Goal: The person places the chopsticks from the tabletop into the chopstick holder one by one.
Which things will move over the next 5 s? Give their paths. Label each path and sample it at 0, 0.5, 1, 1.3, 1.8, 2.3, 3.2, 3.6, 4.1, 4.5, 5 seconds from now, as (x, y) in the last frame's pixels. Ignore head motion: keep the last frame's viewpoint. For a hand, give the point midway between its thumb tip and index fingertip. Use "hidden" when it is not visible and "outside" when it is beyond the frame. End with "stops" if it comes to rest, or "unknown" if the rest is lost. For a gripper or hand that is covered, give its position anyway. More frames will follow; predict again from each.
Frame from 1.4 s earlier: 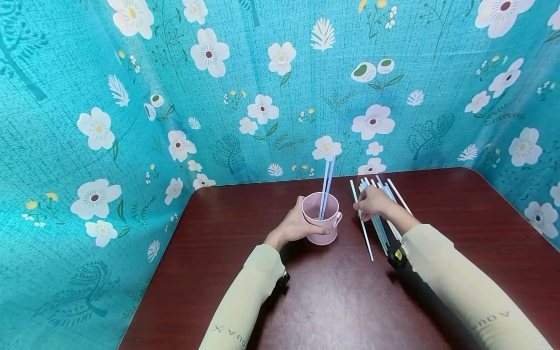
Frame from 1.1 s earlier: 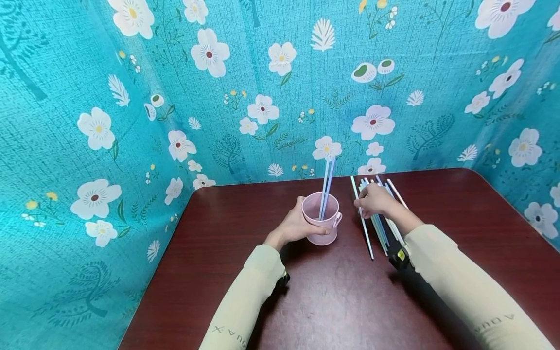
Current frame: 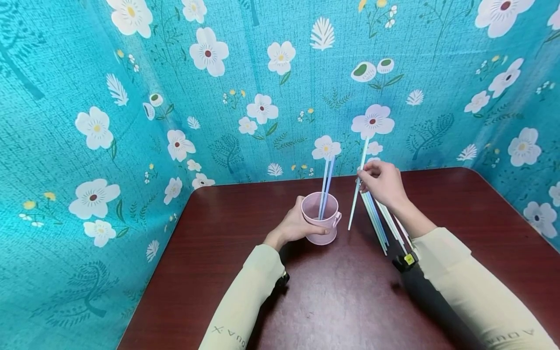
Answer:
light turquoise chopstick: (358, 185) (360, 168) (358, 162) (361, 155) (351, 165) (344, 177) (335, 186) (333, 189) (330, 189) stops
right hand: (364, 171) (366, 158) (365, 152) (367, 148) (357, 157) (352, 168) (340, 187) (337, 191) (336, 191) (347, 179) (364, 189)

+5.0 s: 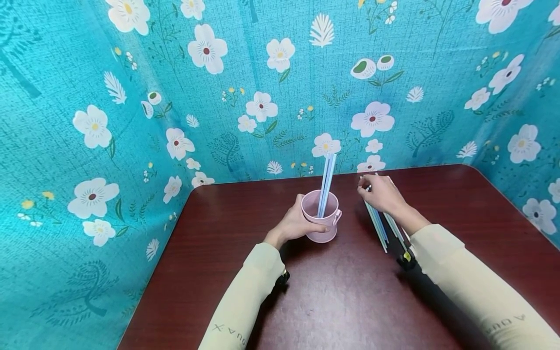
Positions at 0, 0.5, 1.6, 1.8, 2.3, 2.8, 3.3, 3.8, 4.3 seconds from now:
pale green chopstick: hidden (373, 220) (370, 219) (369, 220) (367, 222) (364, 228) (363, 230) (364, 230) (361, 217)
right hand: (364, 187) (370, 198) (370, 206) (370, 207) (367, 208) (363, 215) (363, 217) (364, 216) (364, 203)

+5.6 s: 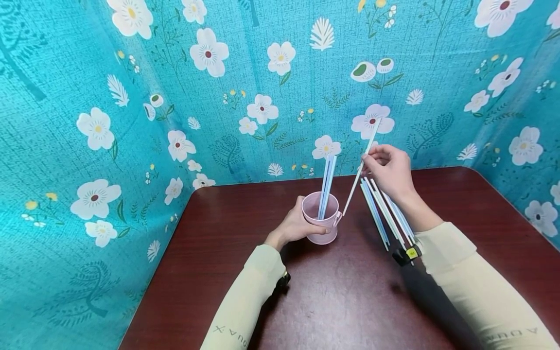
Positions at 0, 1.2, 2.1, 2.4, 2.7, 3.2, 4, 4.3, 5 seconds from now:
pale green chopstick: (362, 166) (345, 176) (336, 183) (334, 186) stops
right hand: (370, 155) (354, 166) (341, 182) (339, 186) (338, 188) (336, 189) (361, 181) (368, 190) (372, 202)

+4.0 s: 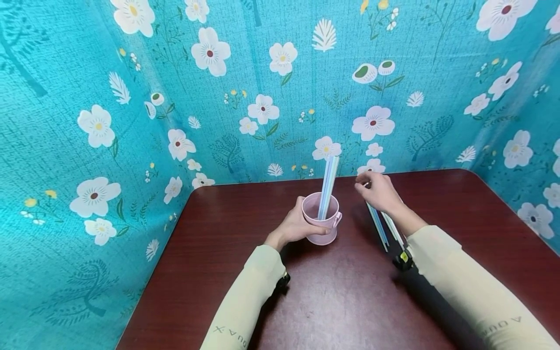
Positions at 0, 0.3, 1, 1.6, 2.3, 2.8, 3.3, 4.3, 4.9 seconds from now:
pale green chopstick: hidden (373, 218) (373, 218) (373, 219) (368, 225) (366, 228) (365, 217) (367, 175) (368, 157)
right hand: (361, 182) (368, 191) (372, 203) (372, 208) (365, 215) (365, 214) (367, 205) (372, 165) (374, 153)

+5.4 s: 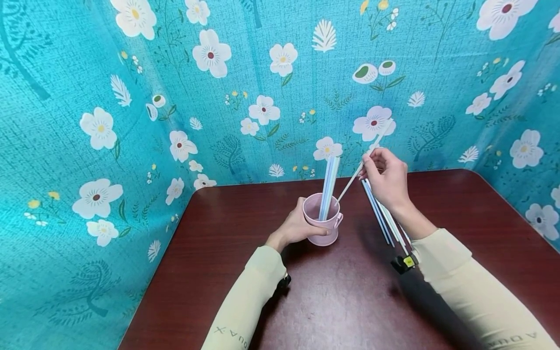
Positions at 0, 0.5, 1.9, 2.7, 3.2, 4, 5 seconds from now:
pale green chopstick: (362, 163) (350, 175) (336, 187) (333, 188) (334, 189) (334, 189) hidden
right hand: (369, 158) (358, 167) (339, 189) (338, 194) (368, 184) (376, 201) (372, 206)

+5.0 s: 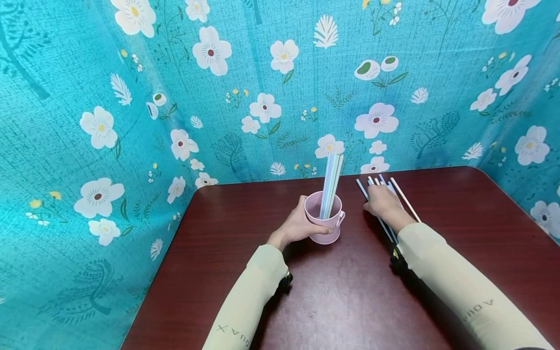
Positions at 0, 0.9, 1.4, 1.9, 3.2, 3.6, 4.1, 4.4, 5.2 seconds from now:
lavender-blue chopstick: (374, 211) (374, 216) (366, 210) (366, 184) (366, 152) (354, 166) (341, 179) (334, 184) (331, 186)
right hand: (375, 204) (374, 210) (369, 196) (373, 175) (372, 151) (357, 164) (346, 178) (338, 187) (337, 190)

